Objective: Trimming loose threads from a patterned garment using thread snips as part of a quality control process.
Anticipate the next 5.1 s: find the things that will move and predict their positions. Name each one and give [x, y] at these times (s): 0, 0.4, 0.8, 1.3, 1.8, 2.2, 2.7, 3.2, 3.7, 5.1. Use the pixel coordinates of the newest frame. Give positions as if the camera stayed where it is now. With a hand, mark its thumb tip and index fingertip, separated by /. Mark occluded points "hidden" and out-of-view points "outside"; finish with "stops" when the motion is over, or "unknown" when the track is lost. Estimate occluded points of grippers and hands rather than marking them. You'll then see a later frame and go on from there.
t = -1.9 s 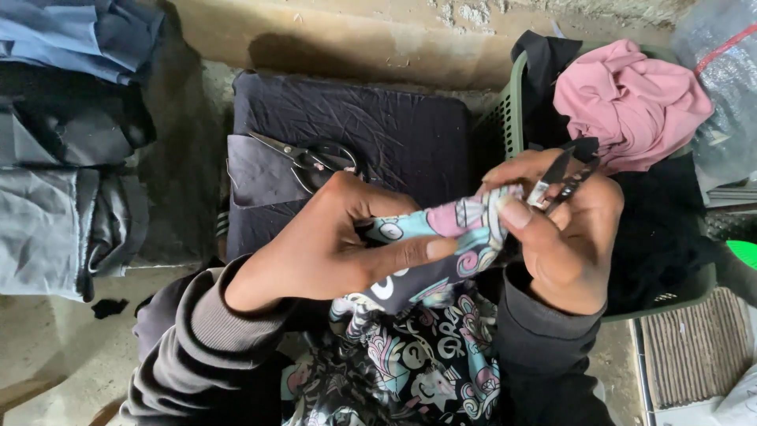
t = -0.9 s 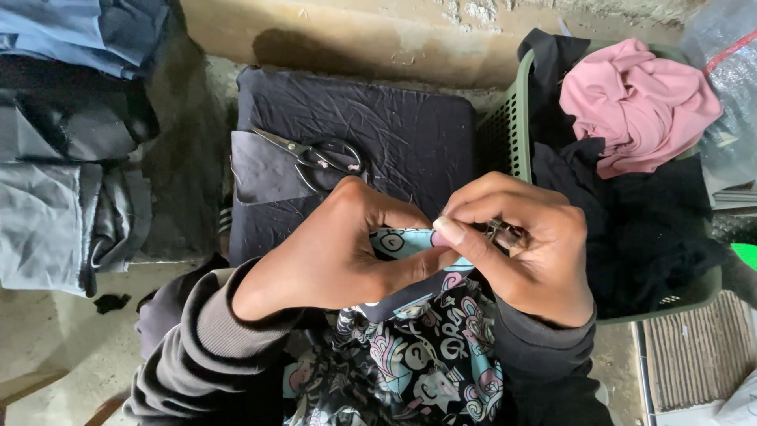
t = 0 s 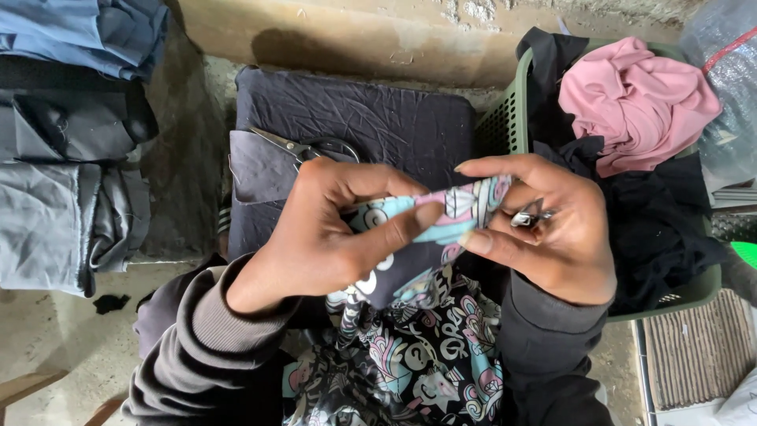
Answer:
black pastel-patterned garment: [414, 314] [437, 314] [484, 319] [491, 330] [450, 306] [431, 267] [415, 273] [421, 293] [429, 302] [425, 309]
small black thread snips: [530, 215] [609, 187] outside outside outside [707, 167] [647, 217] [641, 221] [582, 267] [585, 254]
left hand: [435, 215]/[444, 212] [436, 273]/[443, 252] [416, 355]/[411, 339] [308, 338]/[288, 285] [325, 248]/[277, 215] [341, 108]/[309, 156] [420, 183]/[299, 158] [449, 194]/[337, 177] [459, 202]/[362, 187] [480, 231]/[398, 202]
right hand: [463, 239]/[462, 170] [543, 179]/[538, 180] [753, 143]/[746, 107] [749, 148]/outside [704, 151]/[713, 145] [641, 143]/[639, 138] [570, 216]/[584, 186] [536, 179]/[588, 130] [470, 220]/[513, 175] [507, 220]/[519, 204]

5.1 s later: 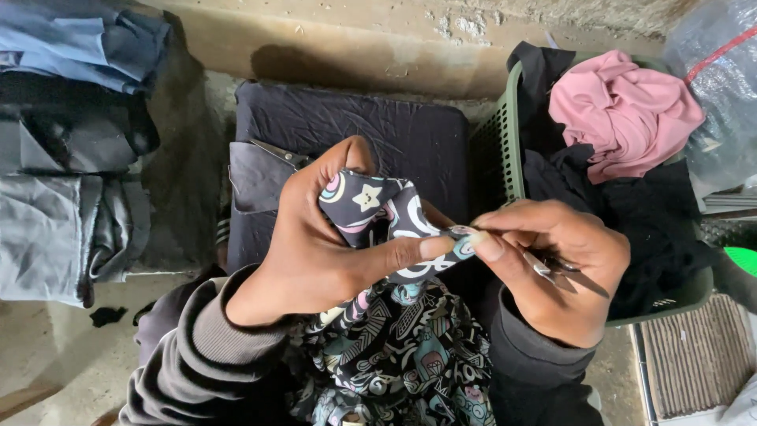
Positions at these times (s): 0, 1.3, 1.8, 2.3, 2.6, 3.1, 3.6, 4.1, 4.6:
small black thread snips: [546, 265] [515, 247] [515, 248] [515, 248] [515, 248] [502, 240] [489, 221] [488, 223] [484, 225]
left hand: [444, 246]/[370, 222] [439, 222]/[337, 219] [437, 223]/[335, 217] [439, 223]/[339, 220] [439, 223]/[339, 220] [424, 205]/[321, 216] [432, 215]/[320, 224] [434, 221]/[321, 231] [434, 223]/[323, 229]
right hand: [478, 234]/[488, 220] [496, 232]/[503, 211] [497, 234]/[504, 214] [498, 234]/[502, 215] [496, 233]/[501, 213] [494, 251]/[505, 210] [470, 232]/[488, 211] [469, 233]/[489, 212] [470, 236]/[486, 218]

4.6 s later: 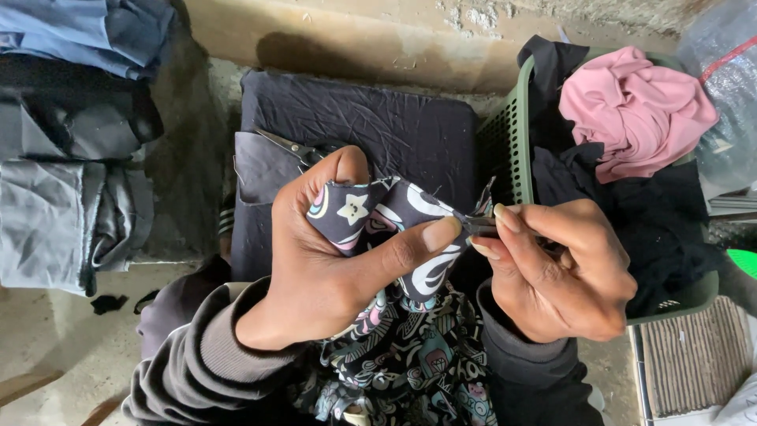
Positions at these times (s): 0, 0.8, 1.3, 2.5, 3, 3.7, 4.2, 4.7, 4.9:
black pastel-patterned garment: [405, 319] [403, 320] [411, 319] [414, 326] [418, 308] [417, 303] [412, 293] [410, 331] [410, 337]
small black thread snips: [499, 226] [538, 224] [559, 251] [568, 248] [647, 239] [693, 231] [659, 186] [530, 218] [494, 230]
left hand: [451, 224]/[336, 228] [449, 223]/[337, 226] [454, 219]/[372, 208] [464, 240]/[417, 214] [441, 272]/[413, 231] [406, 265]/[348, 254] [361, 258]/[320, 259] [438, 254]/[416, 253] [448, 291]/[440, 261]
right hand: [484, 237]/[502, 219] [536, 243]/[547, 215] [491, 222]/[503, 221] [500, 259]/[497, 158] [566, 214]/[565, 210] [610, 204]/[609, 208] [593, 153]/[590, 169] [489, 223]/[464, 155] [437, 256]/[422, 212]

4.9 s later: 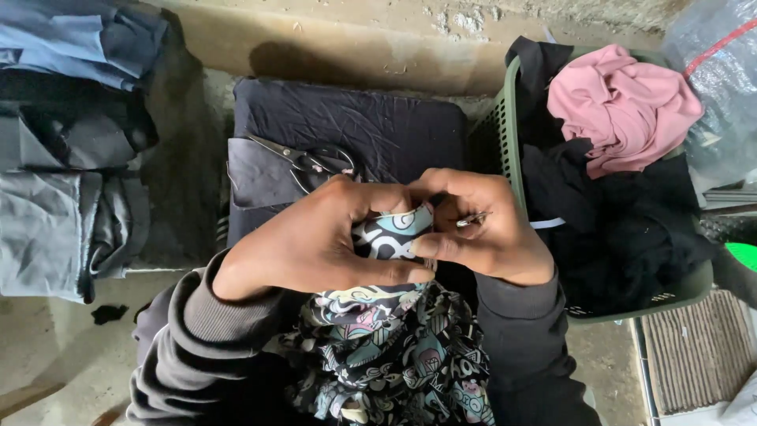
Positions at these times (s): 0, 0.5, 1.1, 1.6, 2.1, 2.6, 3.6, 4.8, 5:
black pastel-patterned garment: [390, 325] [404, 315] [412, 310] [407, 298] [378, 293] [375, 318] [366, 313] [388, 330] [389, 328]
small black thread snips: [471, 220] [591, 236] [728, 222] [622, 197] [550, 179] [468, 211] [541, 268] [506, 240] [503, 245]
left hand: [425, 279]/[417, 251] [371, 318]/[332, 278] [356, 297]/[337, 286] [296, 273]/[281, 278] [346, 174]/[348, 173] [400, 197]/[403, 192] [389, 240]/[350, 271] [432, 259]/[376, 257] [433, 252]/[383, 256]
right hand: [416, 247]/[402, 206] [516, 236]/[523, 222] [647, 213]/[640, 194] [698, 156]/[700, 187] [499, 178]/[504, 182] [409, 215]/[414, 206] [460, 251]/[465, 248] [485, 254]/[473, 191] [507, 251]/[511, 205]

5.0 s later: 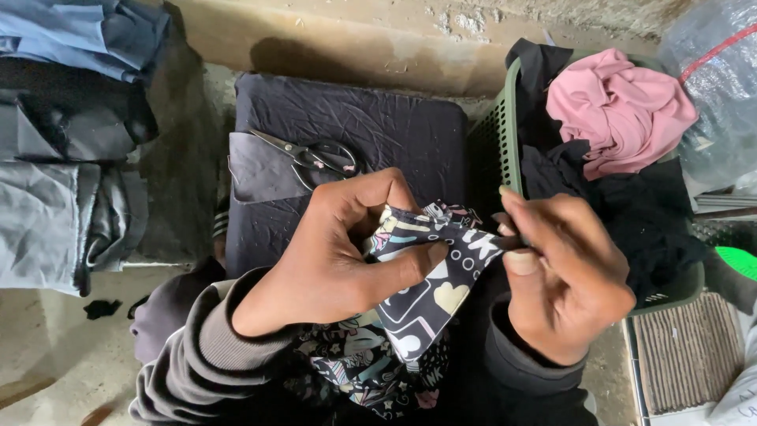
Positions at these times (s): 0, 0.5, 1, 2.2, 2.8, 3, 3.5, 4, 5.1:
black pastel-patterned garment: [400, 319] [395, 321] [395, 320] [394, 326] [394, 323] [394, 321] [396, 304] [392, 305] [387, 314]
small black thread snips: [511, 240] [480, 232] [480, 235] [491, 239] [492, 230] [512, 246] [576, 213] [515, 206] [475, 231]
left hand: [443, 246]/[395, 248] [446, 253]/[406, 252] [447, 255]/[404, 250] [445, 274]/[393, 262] [442, 269]/[400, 260] [441, 258]/[394, 250] [431, 244]/[426, 245] [434, 235]/[434, 242] [430, 244]/[437, 243]
right hand: [515, 246]/[519, 201] [476, 245]/[478, 210] [465, 254]/[472, 217] [472, 255]/[467, 228] [499, 243]/[495, 209] [463, 262]/[470, 197] [520, 230]/[517, 223] [512, 214]/[524, 169] [465, 240]/[466, 209]

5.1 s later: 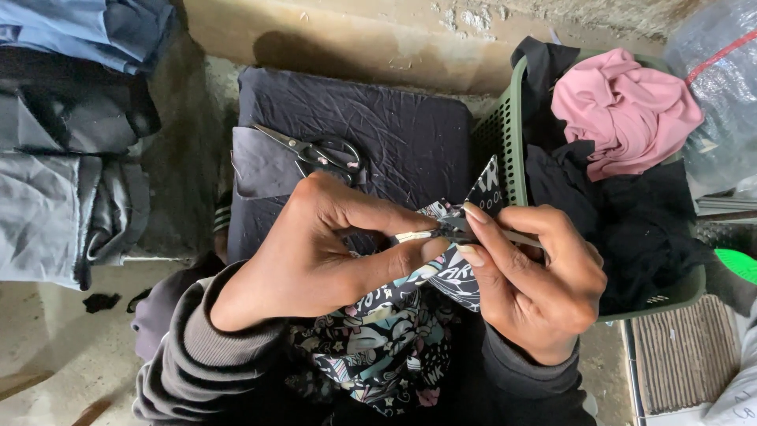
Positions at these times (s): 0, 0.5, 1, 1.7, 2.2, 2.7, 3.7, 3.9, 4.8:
small black thread snips: [485, 233] [483, 234] [483, 235] [553, 214] [572, 285] [514, 314] [484, 249] stops
left hand: [441, 246]/[448, 245] [437, 252]/[449, 244] [436, 252]/[443, 244] [438, 254]/[450, 242] [433, 231]/[435, 212] [433, 217]/[435, 212] [425, 247]/[444, 231] [425, 250]/[440, 234] [428, 253]/[441, 234]
right hand: [475, 242]/[476, 211] [470, 243]/[470, 211] [467, 243]/[468, 214] [537, 227]/[555, 150] [460, 274]/[494, 269] [461, 288]/[450, 266] [475, 257]/[473, 230] [473, 255]/[473, 230] [482, 253]/[482, 231]

